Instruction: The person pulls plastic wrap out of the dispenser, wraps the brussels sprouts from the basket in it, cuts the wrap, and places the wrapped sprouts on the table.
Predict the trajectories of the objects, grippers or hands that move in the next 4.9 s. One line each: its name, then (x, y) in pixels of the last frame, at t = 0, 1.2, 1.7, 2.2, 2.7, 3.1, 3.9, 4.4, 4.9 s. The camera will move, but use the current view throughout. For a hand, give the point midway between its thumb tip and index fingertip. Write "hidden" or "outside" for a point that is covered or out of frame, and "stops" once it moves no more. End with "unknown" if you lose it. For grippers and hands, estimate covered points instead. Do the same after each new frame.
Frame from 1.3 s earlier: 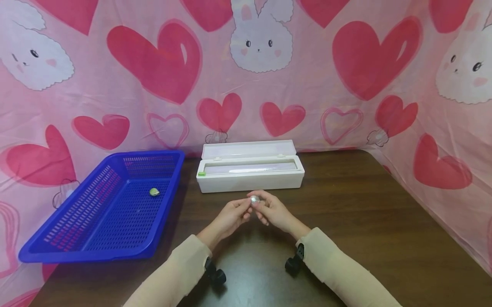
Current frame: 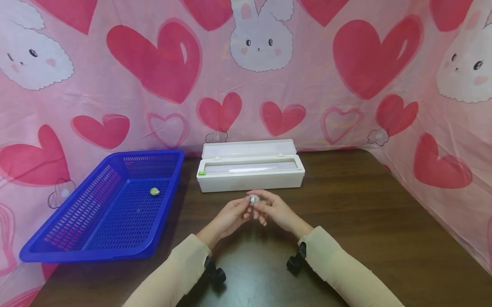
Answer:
brussels sprout in clear plastic wrap: (254, 200) (253, 203) (252, 200) (254, 201) (254, 202) (257, 196) (267, 186) (276, 183) (282, 182)
left hand: (251, 204) (253, 204) (251, 200) (254, 204) (254, 205) (256, 198) (237, 170) (224, 157) (210, 158)
right hand: (250, 202) (252, 203) (250, 202) (252, 204) (253, 205) (255, 199) (266, 188) (275, 185) (282, 184)

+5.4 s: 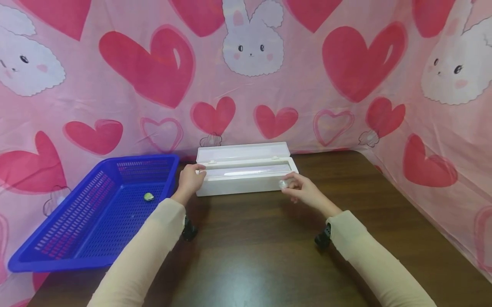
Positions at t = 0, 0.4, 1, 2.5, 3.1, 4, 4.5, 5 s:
brussels sprout in clear plastic wrap: (283, 185) (288, 187) (292, 195) (294, 200) stops
right hand: (283, 186) (287, 188) (293, 197) (294, 200) (296, 177) (285, 167) (287, 165) (290, 163)

